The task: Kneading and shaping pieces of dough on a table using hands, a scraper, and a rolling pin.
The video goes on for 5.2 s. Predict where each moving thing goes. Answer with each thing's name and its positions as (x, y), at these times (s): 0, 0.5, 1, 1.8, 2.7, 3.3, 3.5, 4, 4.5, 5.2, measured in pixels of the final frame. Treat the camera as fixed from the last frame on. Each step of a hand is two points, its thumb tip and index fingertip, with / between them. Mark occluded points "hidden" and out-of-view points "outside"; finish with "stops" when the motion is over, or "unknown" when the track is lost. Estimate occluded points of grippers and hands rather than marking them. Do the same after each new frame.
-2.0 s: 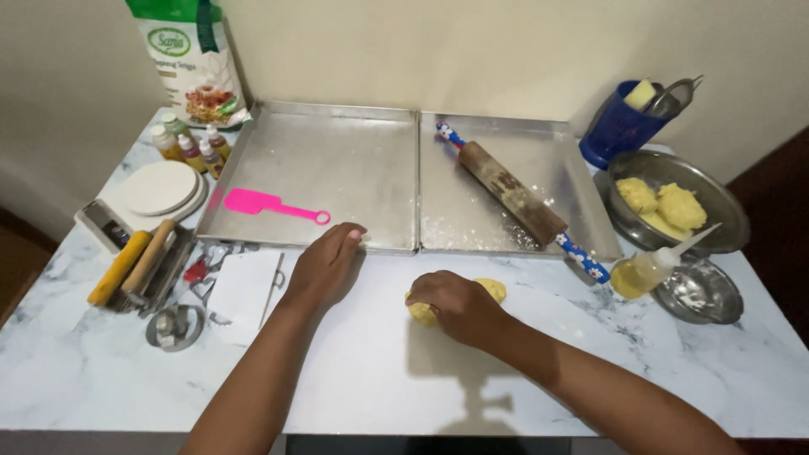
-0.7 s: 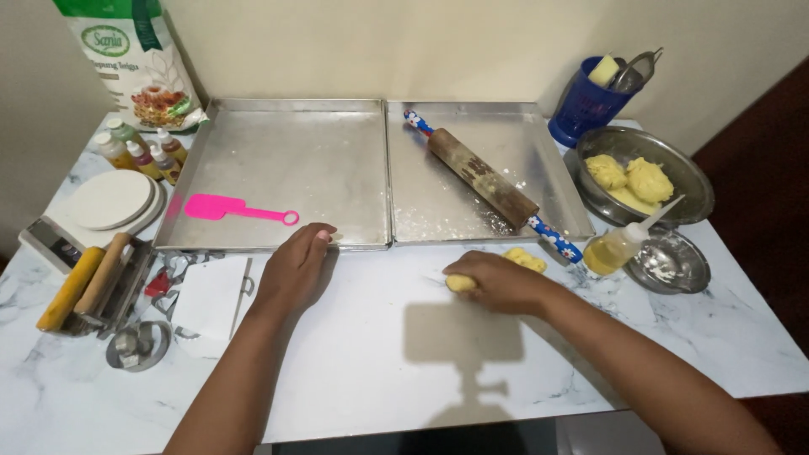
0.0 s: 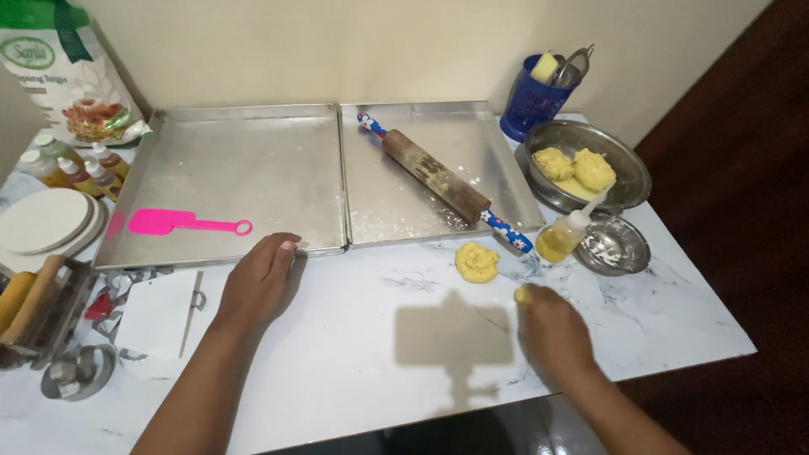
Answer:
small yellow dough piece: (526, 298) (484, 279) (476, 311) (472, 311) (472, 291) (472, 299) (479, 302) (455, 298) (412, 286) (406, 283)
right hand: (526, 305)/(525, 303) (508, 270)/(484, 261) (480, 329)/(471, 304) (478, 328)/(464, 296) (479, 310)/(437, 270) (476, 311)/(454, 282) (486, 311)/(470, 292) (459, 303)/(449, 280) (416, 310)/(391, 267) (411, 291)/(397, 276)

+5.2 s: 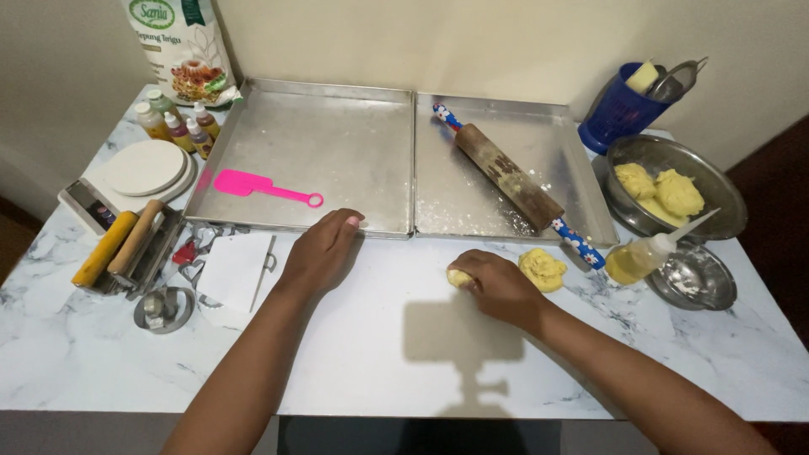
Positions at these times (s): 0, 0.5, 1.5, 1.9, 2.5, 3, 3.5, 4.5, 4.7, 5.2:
small yellow dough piece: (460, 277) (456, 274) (451, 278) (445, 276) (438, 271) (446, 287) (443, 293) (383, 299) (389, 311) (387, 318)
right hand: (464, 286)/(452, 269) (468, 277)/(450, 267) (455, 294)/(440, 262) (465, 272)/(436, 263) (452, 279)/(437, 260) (457, 281)/(436, 255) (451, 324)/(421, 276) (402, 313)/(380, 284) (402, 318)/(380, 299) (423, 377)/(409, 361)

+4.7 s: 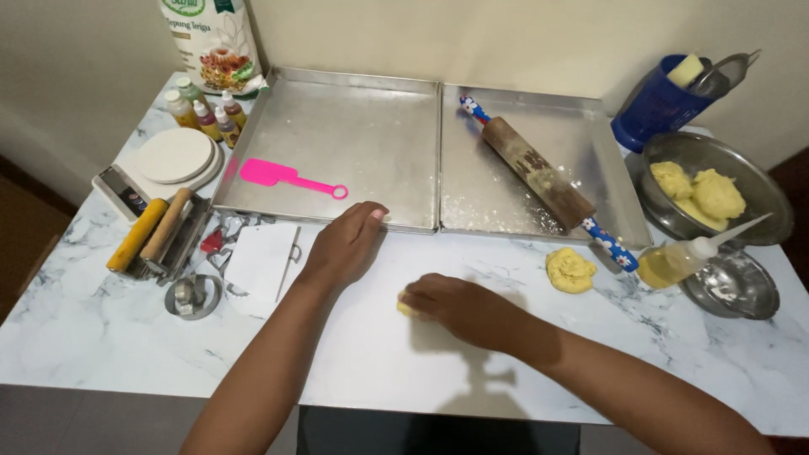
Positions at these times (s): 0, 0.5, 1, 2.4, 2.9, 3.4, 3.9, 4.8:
small yellow dough piece: (411, 306) (409, 312) (407, 319) (493, 249) (482, 246) (464, 265) (463, 273) (471, 278)
right hand: (424, 314)/(403, 294) (443, 373)/(429, 357) (428, 339)/(402, 324) (494, 241)/(483, 232) (484, 255)/(476, 226) (461, 268)/(460, 248) (457, 290)/(462, 265) (468, 240)/(450, 252)

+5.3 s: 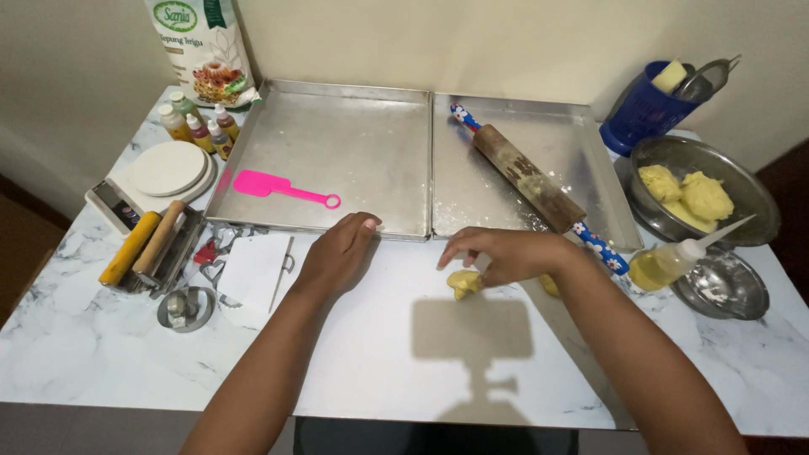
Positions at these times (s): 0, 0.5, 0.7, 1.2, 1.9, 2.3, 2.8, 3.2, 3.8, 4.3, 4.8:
right hand: (480, 293)/(439, 270) (476, 297)/(445, 281) (485, 277)/(463, 263) (500, 275)/(491, 249) (480, 288)/(470, 262) (461, 290)/(459, 266) (461, 290)/(453, 264) (500, 253)/(493, 234) (510, 288)/(505, 251) (511, 290)/(505, 253) (510, 291)/(501, 260)

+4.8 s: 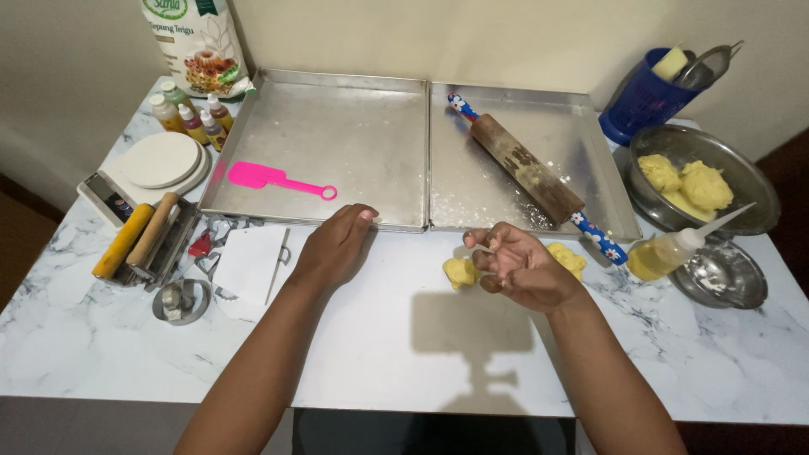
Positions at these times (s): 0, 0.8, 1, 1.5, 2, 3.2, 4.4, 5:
right hand: (507, 281)/(497, 250) (504, 284)/(497, 259) (502, 291)/(497, 263) (508, 278)/(498, 264) (477, 264)/(472, 256) (457, 268)/(466, 270) (464, 269)/(453, 245) (464, 273)/(449, 259)

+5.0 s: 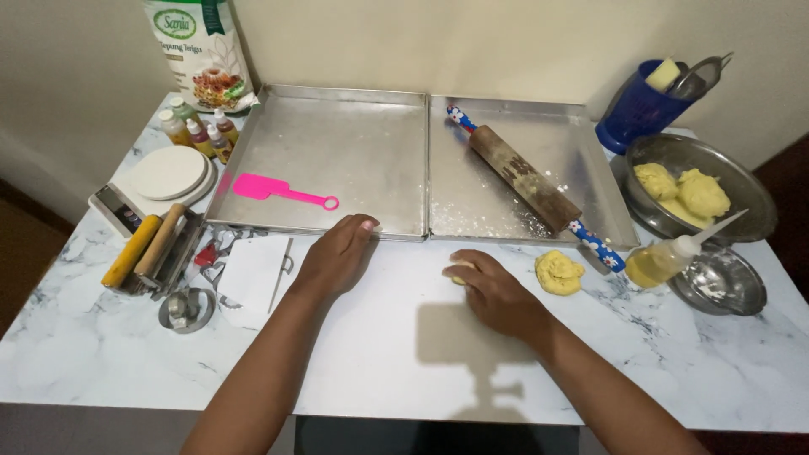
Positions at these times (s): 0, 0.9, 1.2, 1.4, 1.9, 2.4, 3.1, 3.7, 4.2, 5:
small yellow dough piece: (463, 273) (467, 274) (464, 274) (464, 275) (466, 284) (459, 284) (462, 283) (462, 283) (462, 283) (453, 298)
left hand: (367, 222)/(375, 228) (368, 221)/(375, 226) (367, 222)/(375, 227) (368, 222)/(375, 229) (369, 219)/(374, 228) (368, 221)/(375, 228) (368, 222)/(375, 229) (369, 220)/(375, 228) (370, 222)/(374, 226) (387, 239)/(386, 231)
right hand: (464, 280)/(449, 266) (463, 284)/(460, 263) (466, 280)/(460, 264) (473, 292)/(460, 264) (463, 294)/(467, 260) (472, 289)/(459, 272) (482, 283)/(468, 268) (480, 272)/(470, 256) (493, 274)/(479, 259) (444, 312)/(448, 285)

